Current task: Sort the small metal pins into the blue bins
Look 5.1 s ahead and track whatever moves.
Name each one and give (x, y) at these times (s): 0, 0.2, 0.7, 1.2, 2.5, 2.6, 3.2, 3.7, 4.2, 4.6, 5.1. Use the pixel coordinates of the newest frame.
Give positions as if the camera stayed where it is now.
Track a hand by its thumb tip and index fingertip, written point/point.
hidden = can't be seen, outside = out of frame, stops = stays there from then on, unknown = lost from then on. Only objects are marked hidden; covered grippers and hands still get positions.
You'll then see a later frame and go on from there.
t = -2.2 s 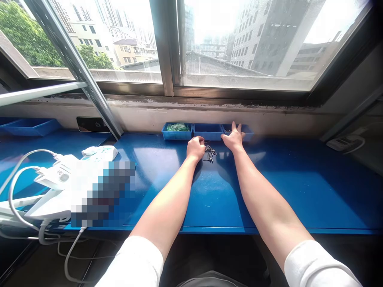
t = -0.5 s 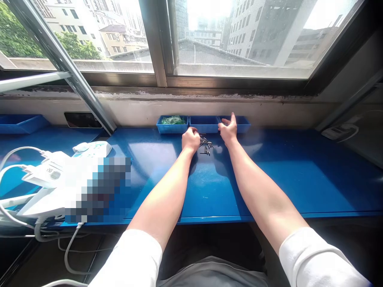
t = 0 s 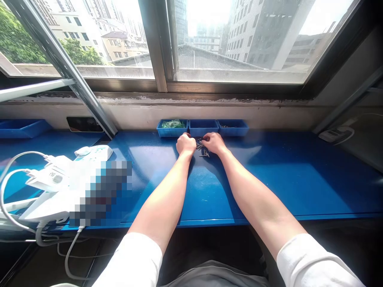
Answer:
left hand: (191, 140)/(191, 136) (194, 141)/(195, 137) (198, 141)/(198, 140) (200, 143)/(200, 141) (200, 134)/(201, 135) (200, 134)/(201, 135) (194, 138)/(196, 135) (195, 139)/(197, 137) (198, 139)/(198, 136) (199, 138)/(202, 135) (203, 135)/(204, 137)
right hand: (203, 141)/(202, 138) (201, 141)/(200, 135) (200, 140)/(198, 141) (203, 141)/(201, 143) (205, 130)/(205, 134) (206, 132)/(205, 134) (216, 133)/(222, 121) (202, 141)/(203, 136) (201, 141)/(200, 143) (202, 136)/(200, 137) (202, 130)/(204, 131)

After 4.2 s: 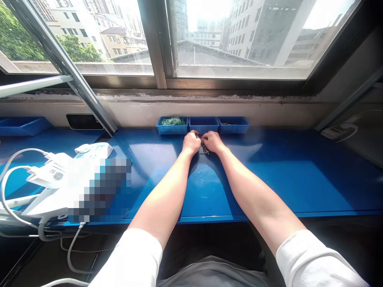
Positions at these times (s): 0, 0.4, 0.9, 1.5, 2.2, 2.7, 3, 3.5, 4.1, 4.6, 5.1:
small metal pin: (201, 138) (201, 135) (203, 131) (205, 129) hidden hidden hidden hidden hidden hidden hidden
small metal pin: hidden hidden hidden hidden hidden hidden (201, 137) (201, 133) (216, 120) hidden hidden
left hand: (198, 137)/(198, 134) (199, 135)/(202, 133) (203, 132)/(204, 135) (199, 129)/(199, 131) (196, 136)/(197, 133) (195, 136)/(197, 134) (196, 137)/(200, 136) (201, 133)/(202, 134) (196, 134)/(197, 130) (196, 135)/(197, 132) (192, 133)/(194, 131)
right hand: (201, 139)/(200, 141) (202, 133)/(200, 135) (203, 128)/(205, 129) (211, 120)/(209, 129) (203, 136)/(203, 131) (200, 140)/(199, 141) (201, 139)/(200, 140) (202, 129)/(204, 131) (218, 121)/(219, 121) (214, 128)/(214, 121) (194, 150)/(197, 147)

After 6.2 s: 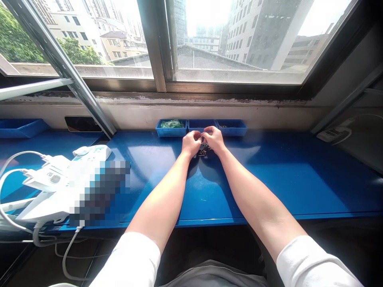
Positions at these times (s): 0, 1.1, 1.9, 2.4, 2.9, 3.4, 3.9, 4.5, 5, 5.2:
small metal pin: (202, 134) (213, 125) hidden hidden hidden hidden hidden hidden hidden hidden
small metal pin: hidden hidden hidden (201, 141) (199, 137) (202, 133) (202, 135) hidden hidden hidden
right hand: (202, 133)/(203, 131) (213, 129)/(215, 125) (199, 143)/(199, 138) (200, 142)/(198, 143) (200, 136)/(198, 138) (201, 131)/(203, 131) (204, 126)/(202, 135) (202, 138)/(206, 126) (204, 140)/(204, 136) (202, 142)/(202, 140)

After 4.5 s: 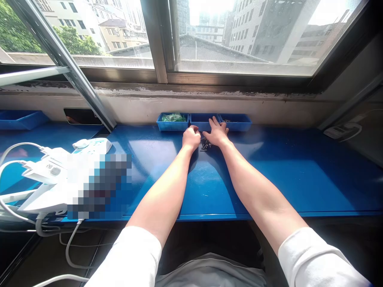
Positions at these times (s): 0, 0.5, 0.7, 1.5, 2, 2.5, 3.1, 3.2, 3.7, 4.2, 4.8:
left hand: (197, 132)/(199, 128) (197, 132)/(200, 130) (198, 133)/(200, 131) (199, 133)/(201, 131) (202, 132)/(203, 129) (202, 130)/(203, 131) (196, 131)/(197, 127) (196, 132)/(198, 129) (196, 133)/(199, 131) (198, 133)/(200, 131) (205, 131)/(208, 132)
right hand: (204, 133)/(209, 120) (206, 134)/(206, 131) (204, 136)/(204, 135) (201, 135)/(199, 135) (205, 128)/(203, 129) (205, 123)/(205, 130) (207, 130)/(211, 119) (206, 133)/(210, 120) (203, 138)/(204, 136) (203, 132)/(202, 134) (205, 124)/(207, 128)

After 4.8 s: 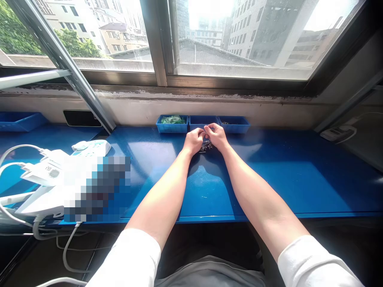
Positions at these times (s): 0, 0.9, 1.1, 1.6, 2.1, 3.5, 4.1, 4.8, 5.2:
left hand: (204, 133)/(207, 134) (198, 134)/(199, 131) (197, 135)/(198, 131) (198, 135)/(199, 131) (199, 135)/(200, 132) (205, 134)/(204, 135) (201, 136)/(202, 133) stops
right hand: (204, 126)/(206, 130) (203, 134)/(207, 122) (202, 136)/(206, 122) (200, 141)/(201, 141) (202, 141)/(202, 142) (206, 125)/(206, 131) (218, 127)/(222, 118) (202, 141)/(201, 142) (206, 137)/(208, 137)

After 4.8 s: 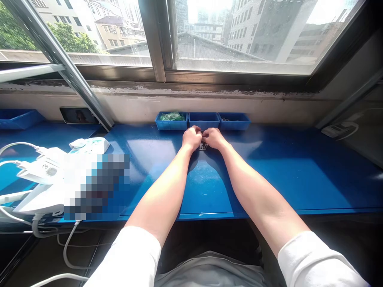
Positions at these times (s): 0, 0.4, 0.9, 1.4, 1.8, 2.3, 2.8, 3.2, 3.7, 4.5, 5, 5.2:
small metal pin: hidden hidden (205, 133) (205, 131) (203, 129) (207, 123) hidden hidden hidden hidden hidden hidden
left hand: (199, 132)/(201, 129) (199, 132)/(201, 130) (200, 133)/(201, 130) (205, 131)/(206, 135) (202, 127)/(203, 135) (195, 125)/(197, 128) (192, 133)/(195, 132) (194, 133)/(195, 133) (195, 135)/(197, 133) (197, 135)/(198, 134) (197, 134)/(197, 133) (197, 129)/(196, 125)
right hand: (202, 138)/(201, 139) (206, 134)/(208, 135) (204, 133)/(206, 136) (204, 126)/(204, 125) (204, 125)/(203, 130) (208, 125)/(206, 120) (217, 129)/(221, 116) (211, 131)/(212, 117) (213, 126)/(210, 122) (208, 133)/(207, 134) (207, 132)/(206, 134) (204, 130)/(203, 132)

